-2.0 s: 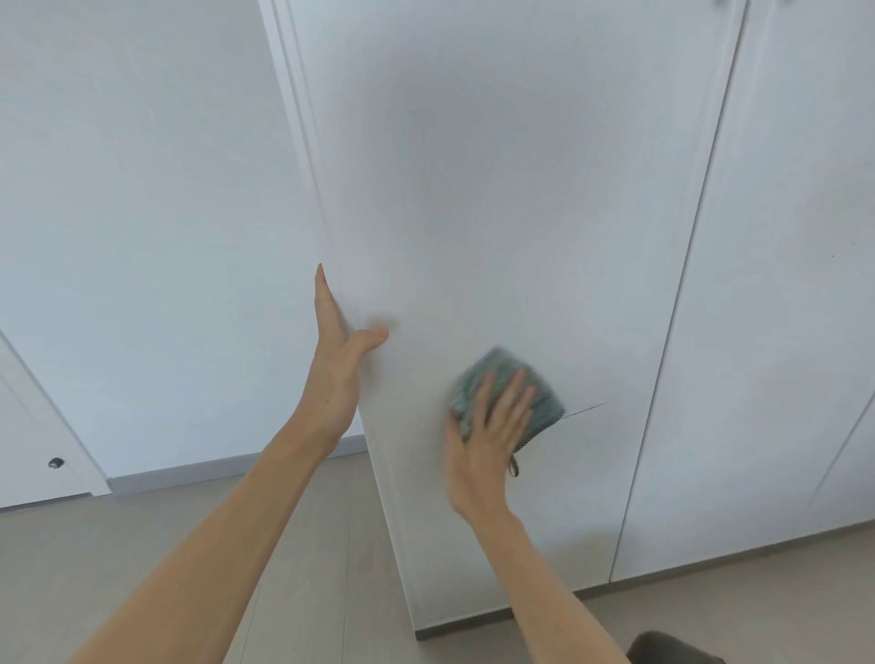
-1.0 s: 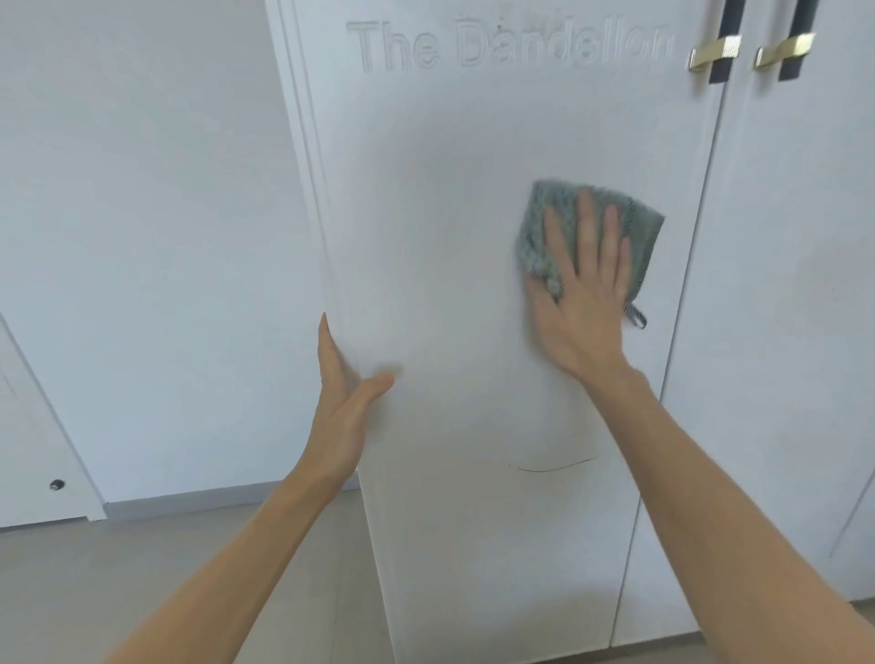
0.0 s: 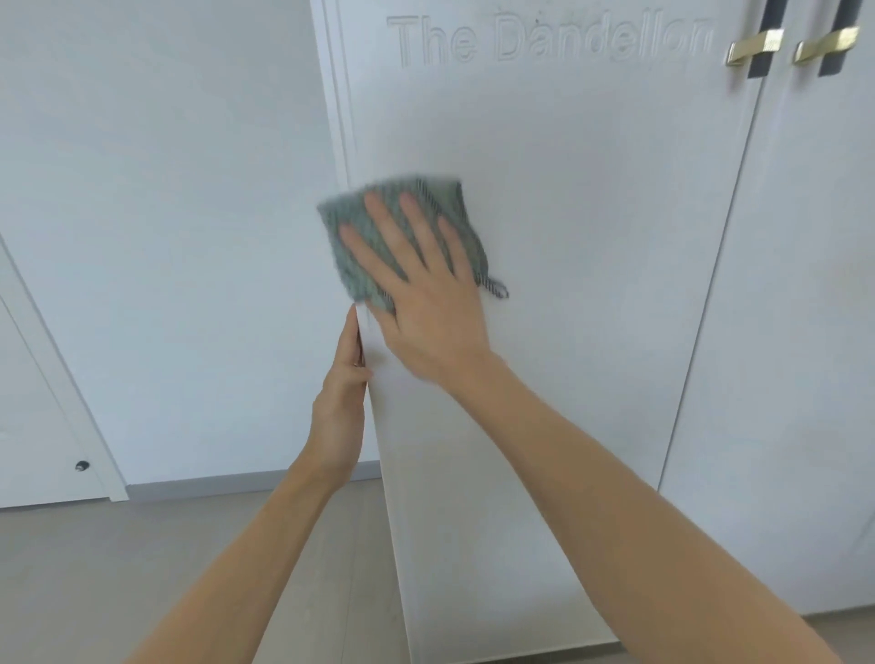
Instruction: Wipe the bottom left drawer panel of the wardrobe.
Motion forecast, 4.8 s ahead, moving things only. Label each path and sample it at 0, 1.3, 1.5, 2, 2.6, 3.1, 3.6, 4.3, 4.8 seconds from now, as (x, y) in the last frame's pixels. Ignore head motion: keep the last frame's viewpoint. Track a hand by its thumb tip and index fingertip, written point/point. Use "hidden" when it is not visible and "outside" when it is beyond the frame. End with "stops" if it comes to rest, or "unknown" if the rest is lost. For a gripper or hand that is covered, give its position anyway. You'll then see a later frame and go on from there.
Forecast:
gray-green cleaning cloth: (403, 240) (432, 401) (435, 392) (437, 480) (442, 567) (437, 547) (442, 361) (495, 349) (522, 338)
left hand: (378, 371)/(373, 307) (368, 415)/(363, 380) (363, 421)/(362, 386) (385, 461)/(370, 419) (390, 469)/(377, 426) (387, 468)/(374, 427) (388, 475)/(369, 430) (410, 457)/(384, 426) (416, 445)/(380, 426)
right hand: (375, 281)/(358, 223) (404, 426)/(401, 377) (399, 419)/(402, 370) (409, 504)/(400, 460) (438, 597)/(410, 554) (418, 574)/(404, 530) (408, 392)/(407, 341) (458, 376)/(464, 323) (488, 368)/(486, 317)

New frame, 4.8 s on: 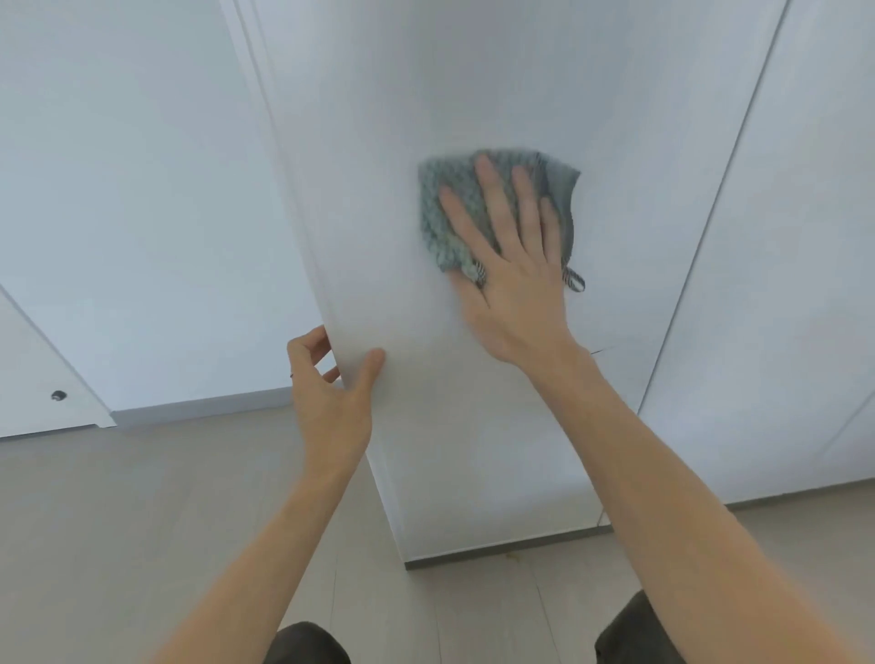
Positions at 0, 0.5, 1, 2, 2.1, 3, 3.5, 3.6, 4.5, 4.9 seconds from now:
gray-green cleaning cloth: (498, 211) (532, 357) (535, 354) (605, 152) (603, 200) (625, 285) (621, 280) (625, 264) outside (741, 24)
left hand: (378, 348)/(334, 330) (377, 346)/(336, 328) (377, 351)/(337, 328) (375, 354)/(325, 326) (377, 354)/(329, 326) (398, 284)/(387, 215) (394, 295)/(389, 211) (393, 294)/(389, 211) (363, 191)/(360, 130) (364, 197)/(360, 133)
right hand: (456, 253)/(451, 185) (495, 386)/(495, 332) (494, 380)/(503, 328) (548, 191)/(567, 115) (555, 233)/(577, 168) (577, 312)/(611, 249) (578, 305)/(606, 241) (576, 290)/(605, 223) outside (683, 70)/outside

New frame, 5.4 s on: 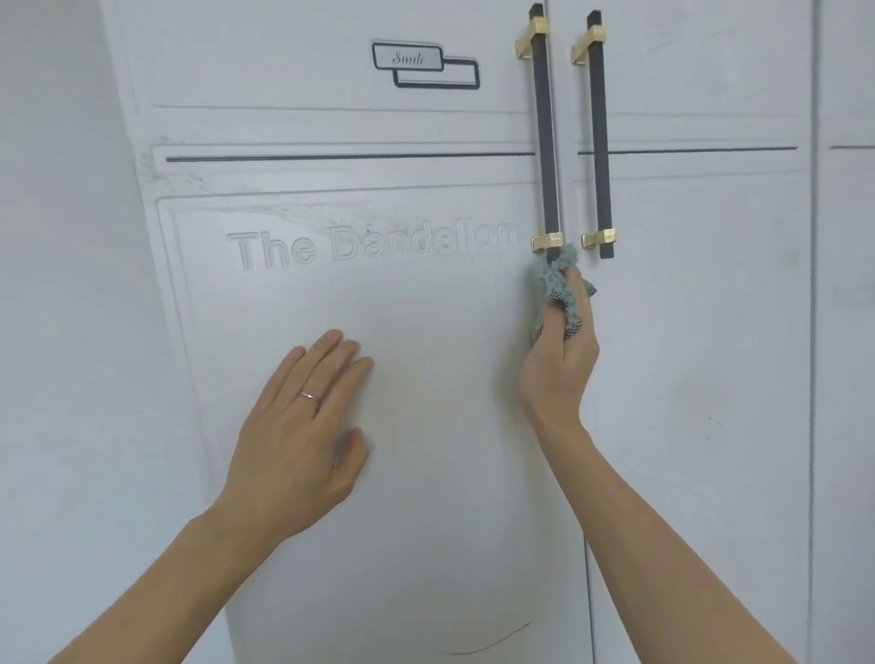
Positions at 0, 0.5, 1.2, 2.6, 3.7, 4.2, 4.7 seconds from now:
gray-green cleaning cloth: (558, 288) (568, 181) (566, 211) (531, 457) (545, 623) outside outside
left hand: (352, 420)/(357, 354) (433, 311)/(445, 252) (430, 312)/(446, 245) (394, 535)/(397, 453) outside/(424, 623) outside outside
right hand: (556, 302)/(567, 264) (566, 175)/(553, 144) (567, 213)/(563, 169) (498, 469)/(529, 421) (513, 623)/(556, 597) outside outside

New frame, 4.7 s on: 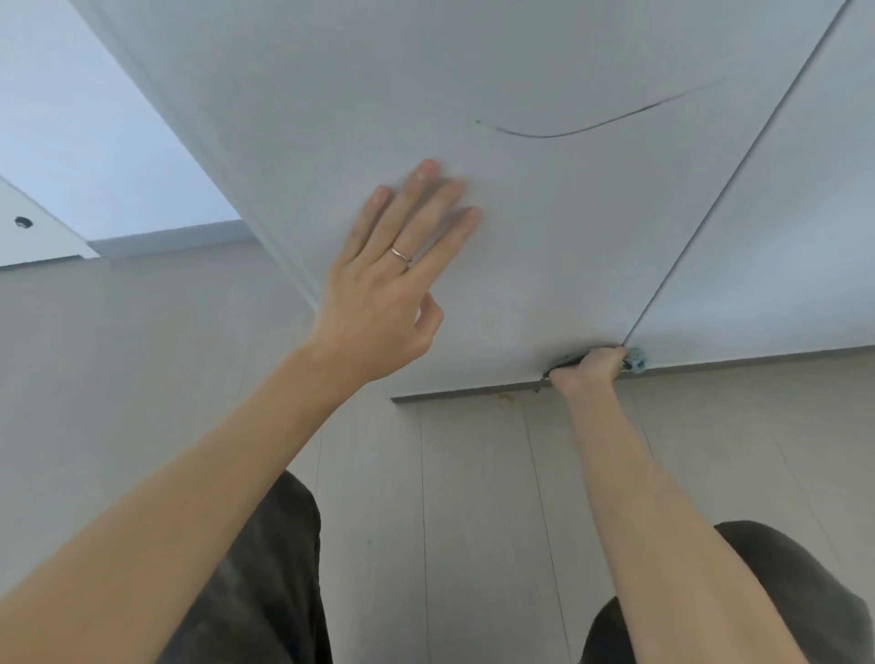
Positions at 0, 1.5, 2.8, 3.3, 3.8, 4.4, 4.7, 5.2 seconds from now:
gray-green cleaning cloth: (599, 359) (535, 363) (401, 362) (377, 309) (489, 382) (480, 374) (466, 372) (568, 357)
left hand: (413, 276)/(458, 196) (358, 355)/(332, 266) (308, 315)/(278, 246) (266, 241)/(201, 177) (301, 269)/(200, 181) (311, 275)/(199, 183) stops
right hand: (614, 339)/(587, 326) (546, 343)/(525, 325) (417, 339)/(390, 329) (374, 305)/(363, 280) (507, 365)/(489, 352) (471, 352)/(473, 361) (483, 344)/(463, 328) (572, 332)/(559, 327)

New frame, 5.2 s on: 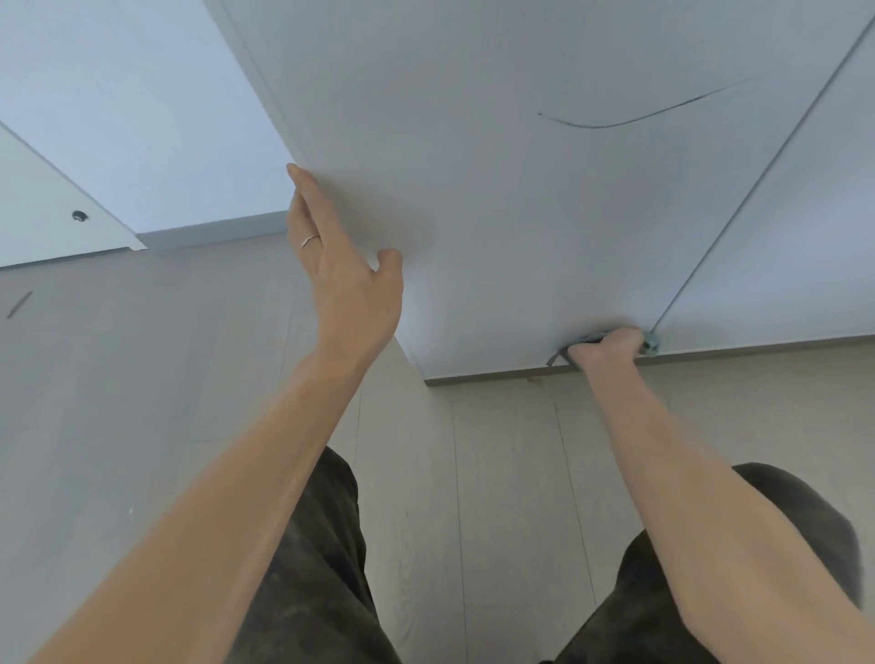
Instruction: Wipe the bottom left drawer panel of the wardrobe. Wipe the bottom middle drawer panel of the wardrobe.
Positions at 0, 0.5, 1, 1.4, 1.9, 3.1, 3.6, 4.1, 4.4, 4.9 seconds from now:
gray-green cleaning cloth: (602, 341) (527, 338) (427, 302) (659, 256) (525, 96) outside hidden hidden hidden hidden
left hand: (380, 259)/(287, 173) (386, 257)/(291, 169) (379, 240)/(295, 166) (388, 224)/(294, 165) (290, 166)/(322, 152) outside unknown
right hand: (606, 316)/(593, 312) (537, 317)/(522, 297) (422, 287)/(398, 268) (619, 241)/(626, 243) (461, 105)/(566, 51) outside unknown

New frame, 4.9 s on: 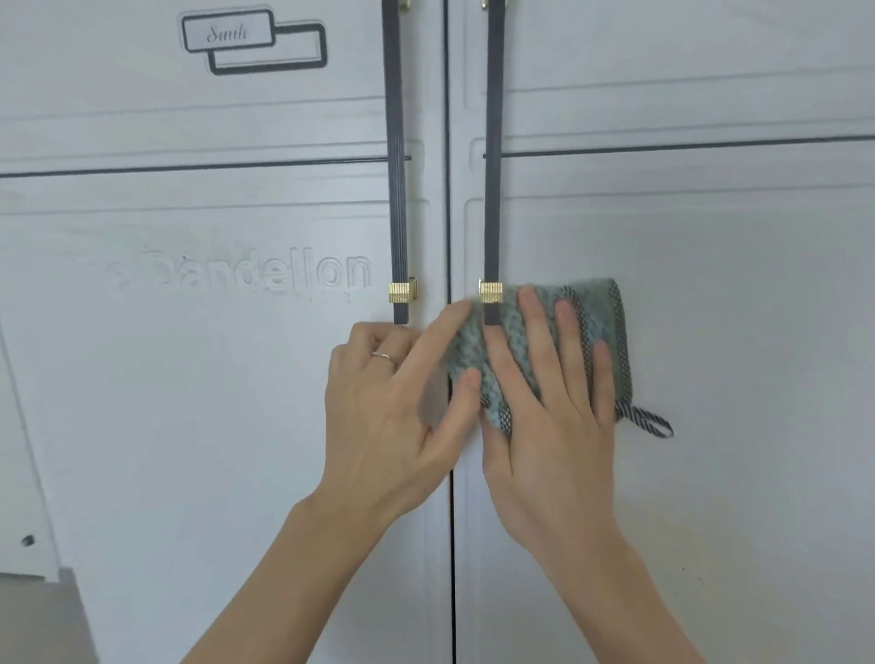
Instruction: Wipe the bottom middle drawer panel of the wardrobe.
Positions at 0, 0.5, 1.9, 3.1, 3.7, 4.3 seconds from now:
gray-green cleaning cloth: (544, 350) (576, 336) (738, 215) (822, 228) (576, 326) (779, 283)
left hand: (464, 364)/(457, 301) (467, 271)/(457, 264) (482, 263)/(468, 245) (494, 279)/(460, 223) (497, 283)/(463, 223) (489, 299)/(469, 253)
right hand: (492, 388)/(500, 314) (532, 377)/(540, 300) (651, 243)/(696, 152) (747, 266)/(784, 177) (527, 384)/(521, 303) (685, 297)/(746, 228)

